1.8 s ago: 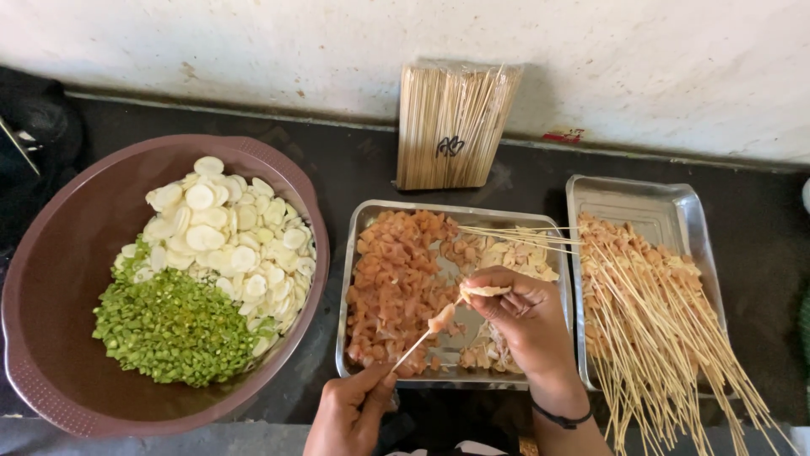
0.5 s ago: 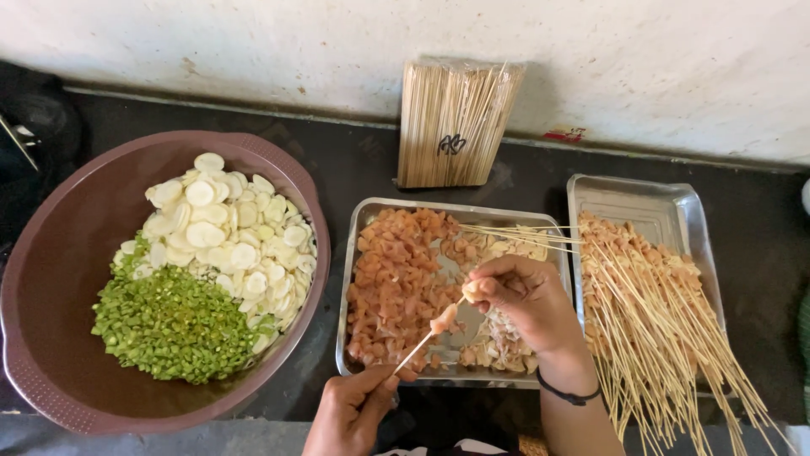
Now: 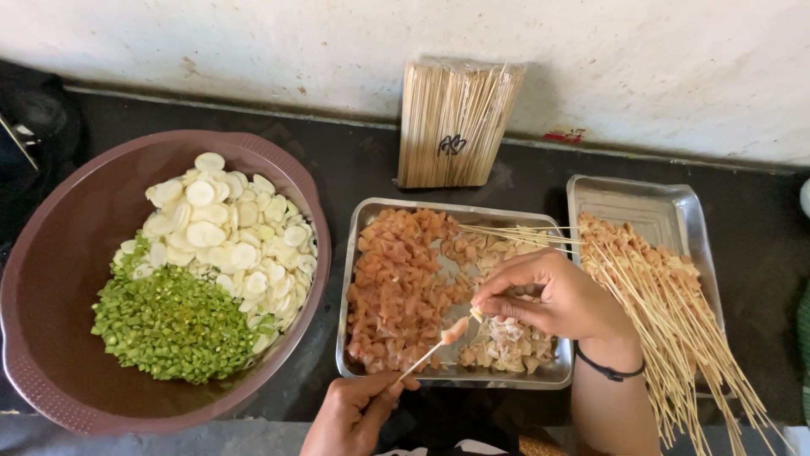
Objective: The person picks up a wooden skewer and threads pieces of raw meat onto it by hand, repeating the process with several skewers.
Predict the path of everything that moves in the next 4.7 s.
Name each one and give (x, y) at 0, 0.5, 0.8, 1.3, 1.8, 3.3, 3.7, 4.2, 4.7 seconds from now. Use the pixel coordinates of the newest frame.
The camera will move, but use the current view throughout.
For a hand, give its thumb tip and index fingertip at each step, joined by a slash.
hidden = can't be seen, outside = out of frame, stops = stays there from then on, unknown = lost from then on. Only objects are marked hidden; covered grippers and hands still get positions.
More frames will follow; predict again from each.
wooden skewer with meat: (433, 351) (440, 353) (434, 346) (431, 348) (431, 346) (430, 343) (428, 342) stops
pale strip of chicken skin: (478, 312) (469, 328) (472, 306) (471, 303) (469, 304) (467, 300) (458, 303) (452, 284) (453, 292)
right hand: (486, 312)/(478, 301) (476, 333)/(468, 325) (483, 320)/(458, 289) (488, 309)/(479, 296) (485, 307)/(481, 294) (481, 291)/(471, 277) (470, 293)/(462, 282) (473, 289)/(462, 267) (465, 282)/(451, 270)

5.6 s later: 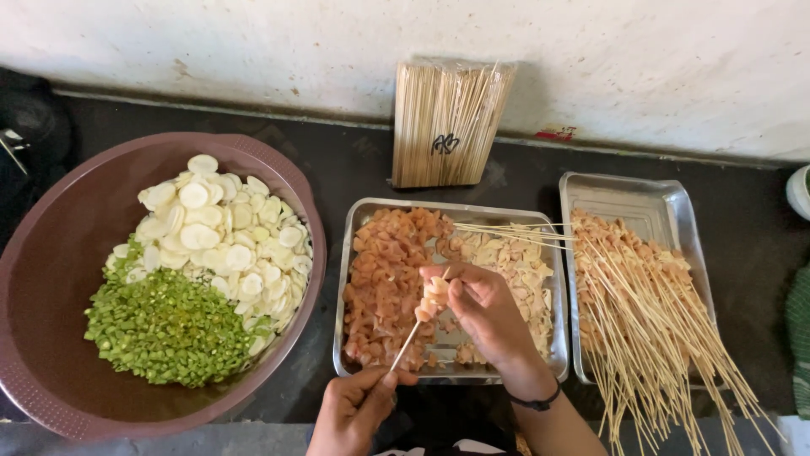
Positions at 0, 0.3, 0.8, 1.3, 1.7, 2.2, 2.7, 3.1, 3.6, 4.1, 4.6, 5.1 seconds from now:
wooden skewer with meat: (415, 328) (407, 323) (408, 323) (410, 325) (413, 326) (405, 321) (411, 326) (411, 323) (401, 317) (379, 314) (396, 328) (408, 344)
pale strip of chicken skin: (437, 291) (427, 282) (427, 277) (427, 282) (425, 292) (418, 286) (429, 287) (425, 290) (419, 282) (396, 288) (417, 299) (432, 315)
pink chunk of raw meat: hidden hidden hidden hidden hidden hidden hidden hidden hidden (407, 308) (440, 292) (468, 287)
left hand: (395, 380)/(412, 385) (390, 373)/(409, 375) (394, 369)/(413, 370) (395, 371)/(412, 372) (399, 373)/(417, 379) (389, 365)/(400, 352) (395, 369)/(405, 359) (393, 367)/(403, 360) (387, 358)/(396, 350) (360, 354)/(360, 340) (370, 369)/(376, 364) (376, 384)/(380, 383)
right hand: (442, 292)/(424, 291) (434, 301)/(419, 275) (425, 296)/(411, 295) (453, 282)/(418, 261) (432, 291)/(413, 288) (448, 283)/(424, 267) (433, 288)/(420, 278) (436, 282)/(416, 283) (456, 276)/(429, 261) (402, 319)/(404, 313) (450, 289)/(435, 293) (476, 293)/(460, 279)

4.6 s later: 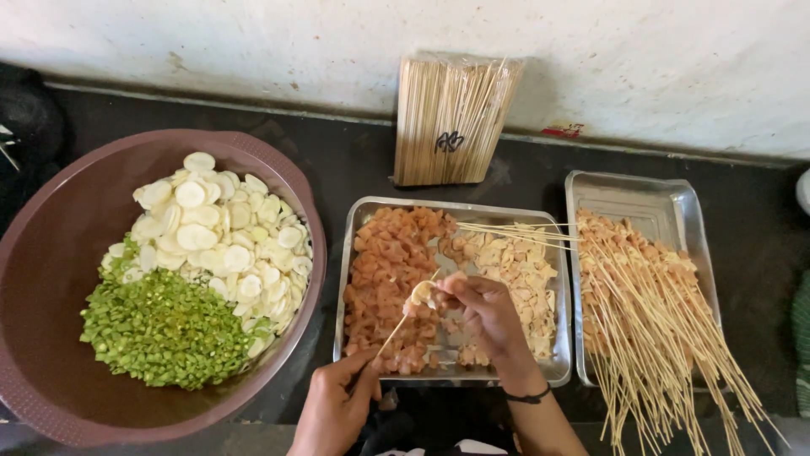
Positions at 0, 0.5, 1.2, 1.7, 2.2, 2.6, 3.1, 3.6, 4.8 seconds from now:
wooden skewer with meat: (401, 323) (413, 339) (416, 342) (417, 343) (418, 343) (420, 343) (423, 346) (418, 343) (414, 333)
pale strip of chicken skin: (423, 294) (438, 310) (442, 314) (441, 312) (442, 311) (444, 312) (446, 315) (437, 315) (432, 304)
pink chunk of raw meat: (445, 286) (475, 282) (473, 281) (468, 284) (465, 286) (468, 282) (467, 290) (454, 297) (449, 292)
left hand: (375, 364)/(381, 358) (381, 379)/(385, 377) (381, 381)/(391, 376) (384, 384)/(394, 375) (388, 388)/(399, 377) (390, 383)/(403, 374) (394, 388)/(408, 380) (390, 385)/(403, 375) (383, 377)/(387, 354)
right hand: (456, 283)/(440, 287) (483, 289)/(466, 273) (480, 281)/(466, 276) (472, 289)/(458, 285) (469, 291)/(449, 289) (475, 283)/(459, 277) (475, 292)/(461, 303) (474, 291)/(452, 282) (455, 286)/(447, 289)

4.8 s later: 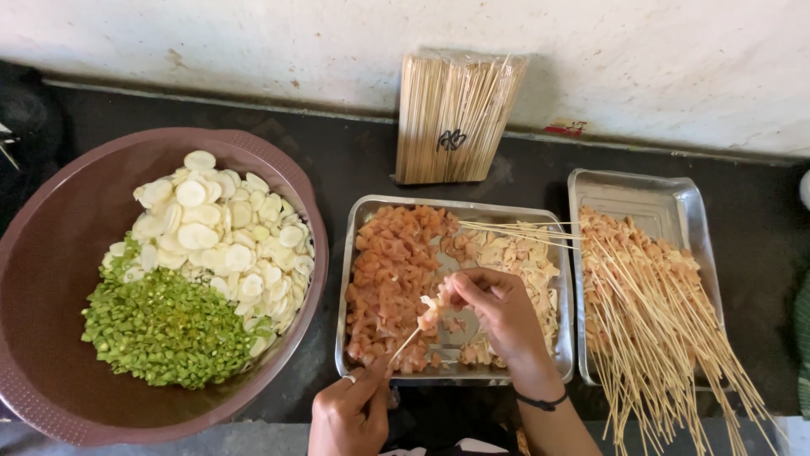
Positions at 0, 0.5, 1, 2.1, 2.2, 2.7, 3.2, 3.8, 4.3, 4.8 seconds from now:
wooden skewer with meat: (415, 333) (417, 334) (416, 332) (420, 330) (419, 329) (418, 328) (421, 327) (428, 330) (435, 331) (438, 333)
pale strip of chicken skin: (433, 304) (437, 306) (440, 297) (444, 290) (441, 297) (437, 291) (442, 296) (448, 300) (458, 301) (459, 305)
pink chunk of raw meat: (449, 293) (451, 287) (455, 277) (457, 271) (455, 272) (452, 272) (460, 278) (464, 282) (470, 284) (471, 287)
left hand: (383, 378)/(388, 354) (386, 380)/(391, 356) (389, 377)/(392, 356) (395, 375)/(395, 356) (391, 375)/(395, 353) (393, 373)/(395, 354) (388, 373)/(390, 350) (402, 368)/(402, 351) (408, 372)/(409, 357) (412, 375)/(414, 358)
right hand: (456, 286)/(447, 289) (464, 282)/(448, 285) (428, 316)/(421, 287) (444, 300)/(431, 287) (447, 292)/(429, 287) (444, 290)/(428, 295) (486, 279)/(439, 259) (484, 279)/(459, 274) (473, 281)/(461, 270) (490, 271)/(468, 274)

